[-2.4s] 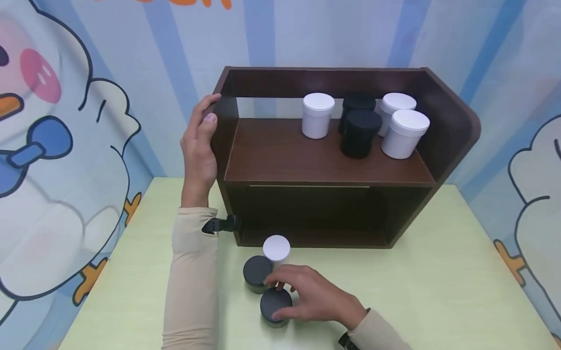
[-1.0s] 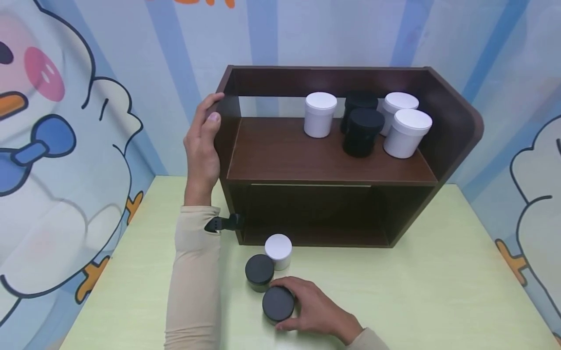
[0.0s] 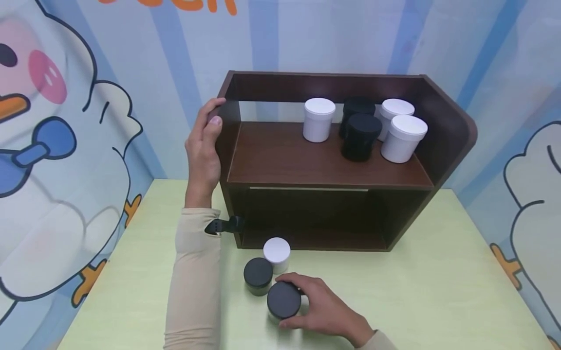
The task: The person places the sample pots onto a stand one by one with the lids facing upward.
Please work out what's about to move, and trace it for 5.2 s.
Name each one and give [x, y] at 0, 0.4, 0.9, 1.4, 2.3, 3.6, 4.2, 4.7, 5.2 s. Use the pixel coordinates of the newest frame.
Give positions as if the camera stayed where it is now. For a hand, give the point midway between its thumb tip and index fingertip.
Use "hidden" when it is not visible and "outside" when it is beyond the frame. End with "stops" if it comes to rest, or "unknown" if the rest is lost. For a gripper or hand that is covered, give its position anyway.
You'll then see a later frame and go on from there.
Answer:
black lidded sample pot: [284, 302] [294, 289] [307, 260] [316, 229] [323, 153] [320, 138] stops
right hand: [277, 292] [286, 278] [297, 251] [307, 221] [316, 144] [317, 130] [319, 129] [327, 141] [321, 167]

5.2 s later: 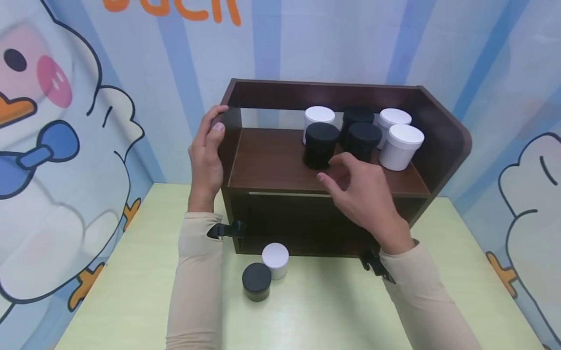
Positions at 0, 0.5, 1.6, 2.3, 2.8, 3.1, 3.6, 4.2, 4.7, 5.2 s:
white lidded sample pot: [275, 261] [275, 261] [276, 259] [276, 257] [280, 252] [282, 249] [281, 240] [277, 157] [273, 136] [269, 131]
right hand: [320, 173] [294, 216] [271, 253] [271, 251] [274, 245] [275, 243] [272, 235] [270, 155] [270, 131] [268, 127]

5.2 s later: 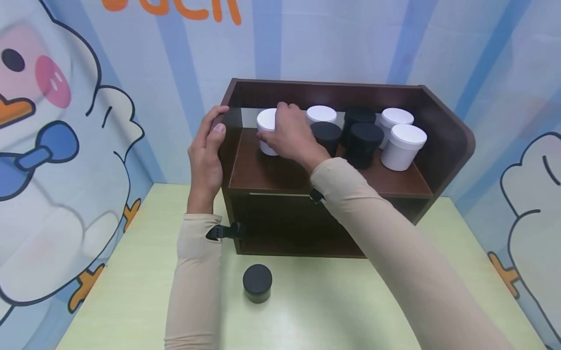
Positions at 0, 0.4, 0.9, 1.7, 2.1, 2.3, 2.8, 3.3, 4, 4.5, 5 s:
right hand: [268, 128] [268, 124] [274, 121] [274, 119] [269, 118] [269, 113] [267, 98] [267, 138] [265, 233] [258, 251] [253, 264]

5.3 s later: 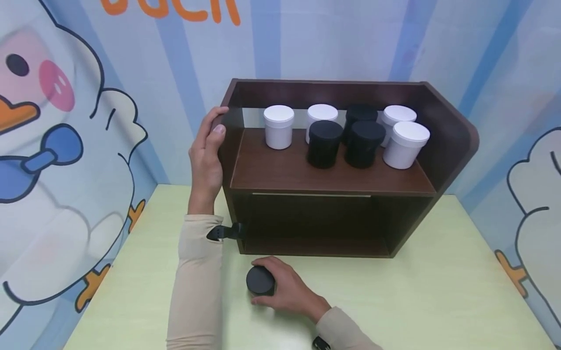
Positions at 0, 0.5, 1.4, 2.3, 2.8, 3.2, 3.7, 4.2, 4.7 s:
black lidded sample pot: [260, 282] [260, 283] [262, 282] [265, 229] [273, 167] [275, 151] [276, 145] stops
right hand: [254, 272] [256, 273] [255, 271] [257, 220] [269, 159] [273, 144] [274, 139] [274, 137] [272, 129]

